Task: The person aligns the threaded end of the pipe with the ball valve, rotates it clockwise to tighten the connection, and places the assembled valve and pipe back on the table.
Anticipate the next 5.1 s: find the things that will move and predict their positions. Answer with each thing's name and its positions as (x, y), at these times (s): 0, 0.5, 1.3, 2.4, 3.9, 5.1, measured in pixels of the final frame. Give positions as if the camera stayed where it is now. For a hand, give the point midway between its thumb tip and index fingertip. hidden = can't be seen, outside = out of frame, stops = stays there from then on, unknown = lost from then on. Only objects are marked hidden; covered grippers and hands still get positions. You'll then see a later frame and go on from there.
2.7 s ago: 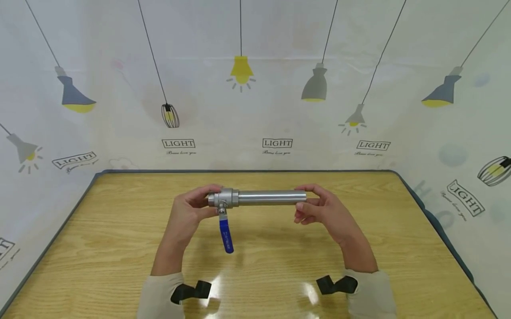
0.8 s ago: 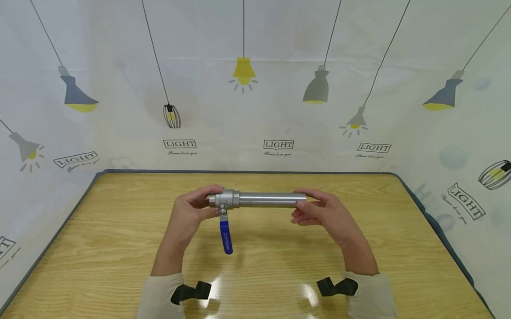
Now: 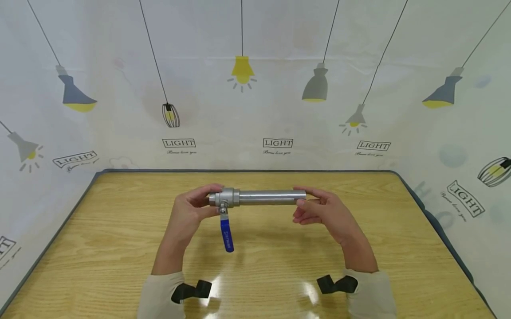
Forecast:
left hand: (225, 197) (225, 197) (225, 197) (225, 197) (229, 198) (231, 206)

